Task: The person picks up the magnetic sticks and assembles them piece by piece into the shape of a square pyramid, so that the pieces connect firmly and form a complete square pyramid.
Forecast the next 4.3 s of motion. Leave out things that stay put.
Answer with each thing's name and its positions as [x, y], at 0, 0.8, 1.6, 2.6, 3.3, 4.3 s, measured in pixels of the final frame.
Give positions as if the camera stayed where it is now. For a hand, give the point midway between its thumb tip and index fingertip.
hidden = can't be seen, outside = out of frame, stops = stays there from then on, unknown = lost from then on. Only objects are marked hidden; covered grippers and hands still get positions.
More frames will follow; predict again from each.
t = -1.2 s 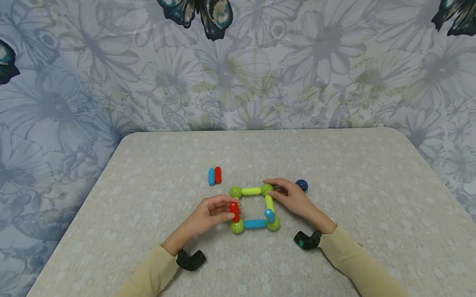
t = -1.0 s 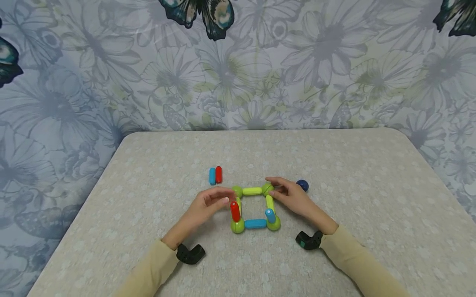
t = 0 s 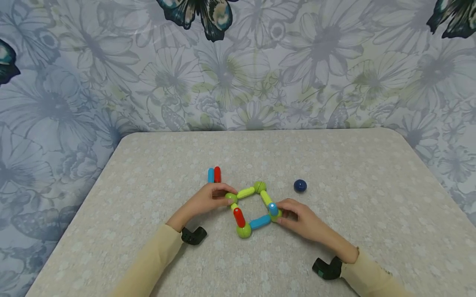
red magnetic stick: [239, 218] [266, 216] stops
blue magnetic stick: [210, 176] [210, 176] [210, 176] [209, 180] [234, 208] [237, 208]
blue magnetic stick: [274, 210] [271, 184] stops
left hand: [229, 198] [232, 219] [208, 169] [205, 176] [230, 203] [230, 201]
right hand: [267, 214] [263, 187] stops

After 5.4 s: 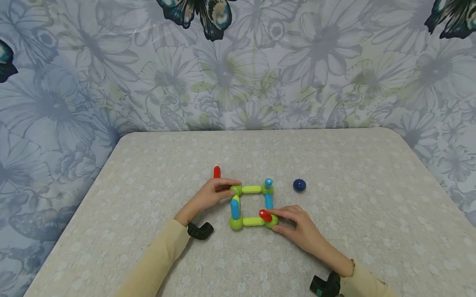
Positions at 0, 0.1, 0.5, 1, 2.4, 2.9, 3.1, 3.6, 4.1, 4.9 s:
red magnetic stick: [266, 215] [266, 215] [274, 197] [273, 186] stops
blue magnetic stick: [235, 210] [235, 210] [252, 218] [263, 212] [265, 212] [265, 212] [265, 212] [265, 212] [265, 212] [264, 206]
red magnetic stick: [217, 173] [217, 173] [217, 173] [217, 173] [219, 173] [214, 187] [223, 193] [239, 204] [241, 207] [243, 207]
blue magnetic stick: [269, 184] [267, 183] [249, 177] [243, 176] [240, 179] stops
left hand: [231, 188] [230, 190] [223, 206] [227, 212] [214, 171] [211, 182] [220, 189] [234, 200] [236, 206] [239, 205]
right hand: [264, 220] [264, 218] [266, 196] [264, 185] [263, 183] [263, 183] [263, 183] [263, 184] [275, 187] [256, 205]

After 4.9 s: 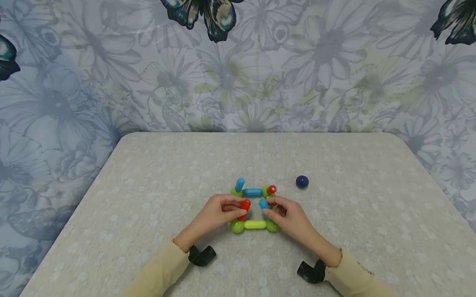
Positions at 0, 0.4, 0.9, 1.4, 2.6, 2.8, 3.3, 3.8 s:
red magnetic stick: [271, 190] [271, 190] [267, 193] [264, 194] stops
blue magnetic stick: [240, 184] [240, 184] [241, 192] [243, 193] stops
dark blue magnetic ball: [302, 181] [302, 181] [302, 181] [302, 181] [301, 182] [296, 183] [268, 182] [252, 199]
left hand: [240, 207] [231, 184] [236, 192] [237, 194] [239, 210] stops
right hand: [257, 208] [265, 191] [257, 193] [255, 193] [291, 180] [286, 182] [260, 182] [244, 198]

